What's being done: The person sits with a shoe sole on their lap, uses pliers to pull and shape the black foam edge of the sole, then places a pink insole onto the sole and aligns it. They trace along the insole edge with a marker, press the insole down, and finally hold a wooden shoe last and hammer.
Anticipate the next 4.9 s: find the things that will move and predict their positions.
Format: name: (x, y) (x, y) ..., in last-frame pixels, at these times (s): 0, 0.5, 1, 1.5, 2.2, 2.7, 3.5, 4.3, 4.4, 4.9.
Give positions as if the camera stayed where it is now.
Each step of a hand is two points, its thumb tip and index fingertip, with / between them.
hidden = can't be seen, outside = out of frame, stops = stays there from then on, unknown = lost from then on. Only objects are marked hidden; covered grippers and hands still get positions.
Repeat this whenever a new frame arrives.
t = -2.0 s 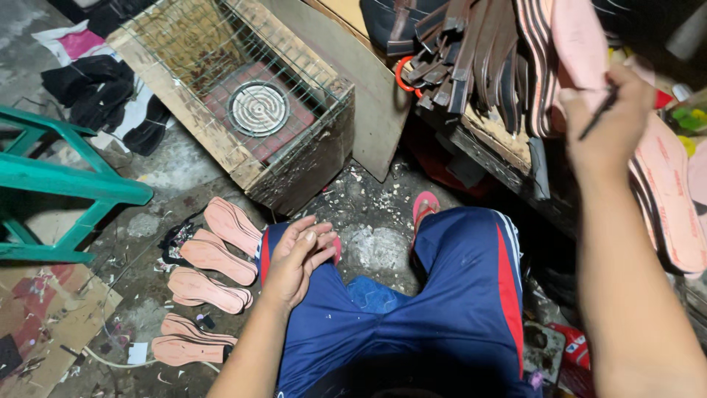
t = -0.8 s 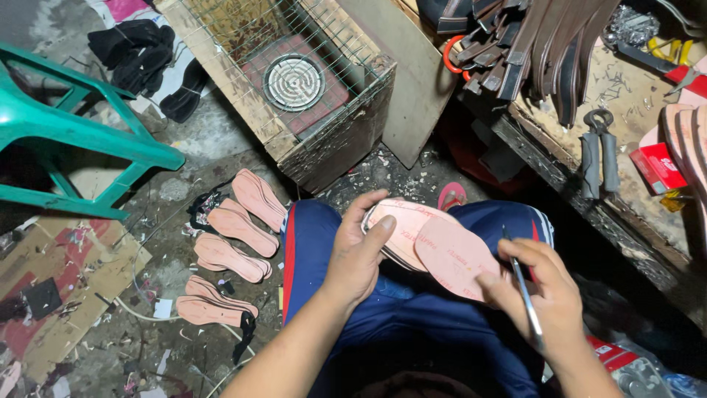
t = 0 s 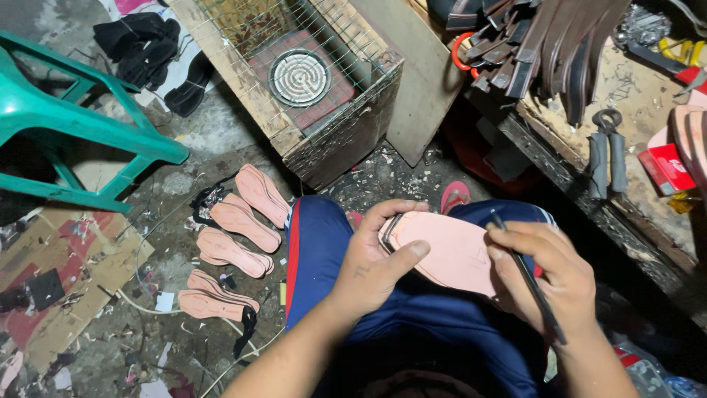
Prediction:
plain pink insole template: (451, 252) (444, 246) (440, 245) (438, 242) (439, 245) (435, 245) (434, 242) (454, 234) (468, 220) (649, 122)
black marking pen: (527, 276) (489, 287) (487, 275) (497, 285) (537, 274) (531, 284) (534, 287) (536, 281) (554, 279) (671, 185)
pink printed insole with black foam: hidden hidden hidden hidden hidden hidden hidden (436, 256) (444, 249) (639, 136)
left hand: (418, 248)/(410, 205) (426, 244)/(414, 201) (421, 240)/(409, 205) (388, 225)/(379, 200) (390, 227)/(378, 202) (391, 228)/(380, 203) (390, 224)/(378, 199) (408, 251)/(398, 192) (404, 249)/(393, 190) (392, 237)/(385, 190)
right hand: (492, 262)/(498, 236) (457, 294)/(478, 246) (460, 291)/(477, 245) (476, 290)/(493, 245) (532, 272)/(514, 258) (490, 271)/(493, 261) (494, 273)/(497, 262) (498, 276)/(499, 238) (515, 266)/(518, 229) (643, 180)/(686, 167)

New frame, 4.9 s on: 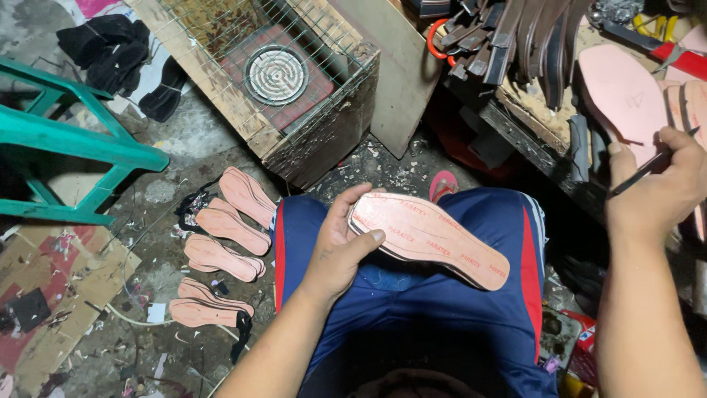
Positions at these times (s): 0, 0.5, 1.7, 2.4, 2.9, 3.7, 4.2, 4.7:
plain pink insole template: (627, 102) (433, 226) (430, 231) (423, 232) (422, 232) (422, 233) (427, 225) (472, 189)
black marking pen: (652, 164) (511, 281) (498, 271) (492, 271) (521, 267) (516, 268) (500, 260) (546, 250)
pink printed insole with black foam: (619, 116) (608, 130) stops
pink printed insole with black foam: (431, 235) (412, 252) hidden hidden hidden hidden (419, 251) (462, 197)
left hand: (379, 235)/(369, 187) (388, 232)/(374, 183) (394, 231)/(380, 190) (381, 227)/(366, 194) (379, 228)/(365, 194) (380, 227)/(366, 194) (390, 233)/(373, 182) (386, 243)/(365, 177)
right hand: (625, 160)/(666, 144) (475, 272)/(497, 235) (458, 278)/(480, 239) (460, 277)/(481, 234) (482, 258)/(482, 246) (470, 263)/(469, 255) (465, 270)/(481, 227) (508, 244)/(512, 206)

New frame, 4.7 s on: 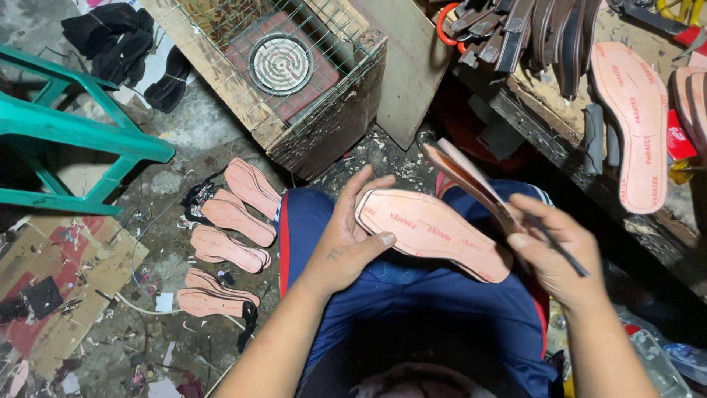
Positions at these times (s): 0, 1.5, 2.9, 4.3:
plain pink insole template: (481, 182) (437, 225) (423, 226) (440, 215)
black marking pen: (556, 245) (511, 268) (518, 255) (514, 253)
pink printed insole with black foam: (470, 190) (636, 127) stops
pink printed insole with black foam: (433, 230) (419, 252) hidden (425, 229)
left hand: (391, 237)/(370, 169) (400, 221)/(386, 184) (381, 219)/(371, 190) (351, 203)/(371, 169)
right hand: (516, 239)/(521, 199) (473, 273)/(495, 235) (482, 249)/(478, 242) (481, 258)/(485, 216)

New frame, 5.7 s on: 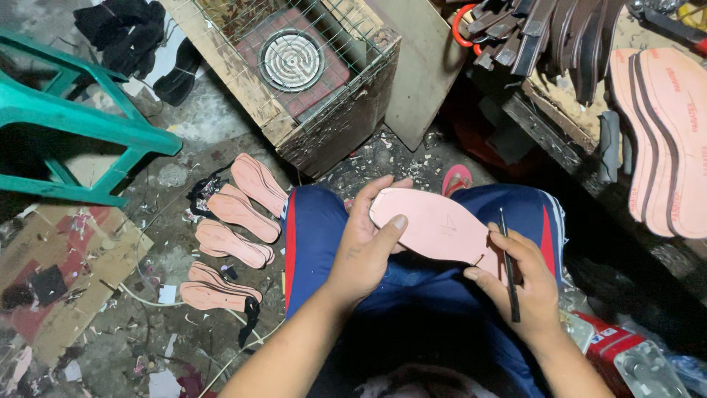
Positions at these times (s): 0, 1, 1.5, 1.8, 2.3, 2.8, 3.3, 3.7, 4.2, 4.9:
plain pink insole template: (442, 227) (429, 227) (426, 227) (427, 228) (426, 229) (432, 230) (702, 114) outside outside outside
black marking pen: (509, 265) (494, 260) (517, 262) (515, 259) (508, 262) (490, 264) outside outside outside outside
pink printed insole with black foam: hidden hidden hidden hidden hidden hidden (682, 137) (676, 162) stops
left hand: (400, 219)/(391, 179) (384, 216)/(378, 183) (382, 217)/(374, 187) (382, 217)/(375, 187) (382, 217)/(374, 188) (382, 214)/(375, 181) (327, 202)/(322, 185) (321, 200)/(320, 186) stops
right hand: (470, 275)/(496, 236) (460, 269)/(481, 231) (484, 251)/(479, 240) (483, 253)/(478, 244) (475, 257)/(471, 251) (462, 275)/(480, 234) (665, 184)/outside outside outside outside

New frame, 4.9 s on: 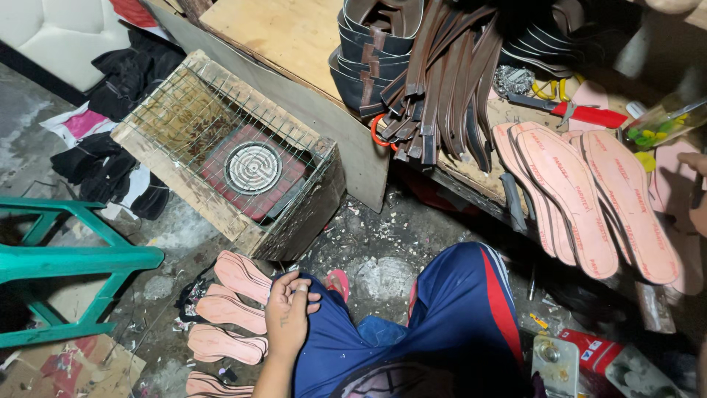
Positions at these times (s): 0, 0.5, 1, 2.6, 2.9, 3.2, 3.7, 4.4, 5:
pink printed insole with black foam: (571, 199) (571, 199) (565, 184) (571, 194) (571, 194) (571, 194) (565, 179) (601, 206) (403, 288)
wooden shoe last: hidden hidden hidden hidden hidden (405, 265) (390, 294) (387, 285) (378, 279)
left hand: (302, 285)/(299, 272) (303, 283)/(299, 272) (303, 284)/(299, 271) (305, 282)/(301, 270) (318, 282)/(313, 269) (402, 286)/(401, 259) (372, 318)/(376, 265) (358, 322)/(340, 279) (356, 326)/(342, 282)
right hand: (663, 179)/(666, 146) (656, 161)/(649, 142) (556, 220)/(601, 189) (617, 12)/outside unknown

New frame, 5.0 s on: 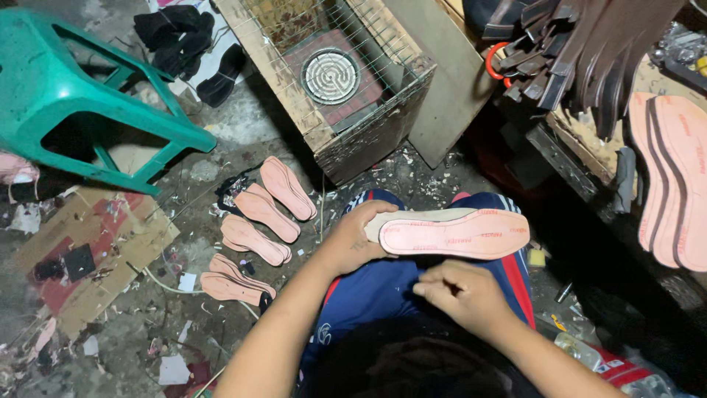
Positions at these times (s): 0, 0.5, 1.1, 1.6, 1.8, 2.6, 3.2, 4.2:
pink printed insole with black foam: (455, 234) (441, 230) (439, 233) (429, 239) (426, 242) (429, 241) (435, 228) (433, 230)
wooden shoe last: (431, 219) (429, 226) (429, 225) (422, 218) (420, 221) (424, 221) (430, 230) (429, 237)
left hand: (395, 255)/(393, 210) (391, 257)/(395, 210) (390, 242)/(383, 207) (355, 236)/(363, 216) (351, 242)/(358, 218) (362, 238)/(364, 218) (385, 220)/(383, 202) (387, 249)/(388, 206)
right hand: (418, 289)/(424, 285) (417, 258)/(422, 217) (409, 261)/(414, 218) (508, 238)/(512, 223) (504, 248)/(509, 231) (504, 240)/(518, 222) (451, 259)/(445, 233) (448, 263)/(442, 234)

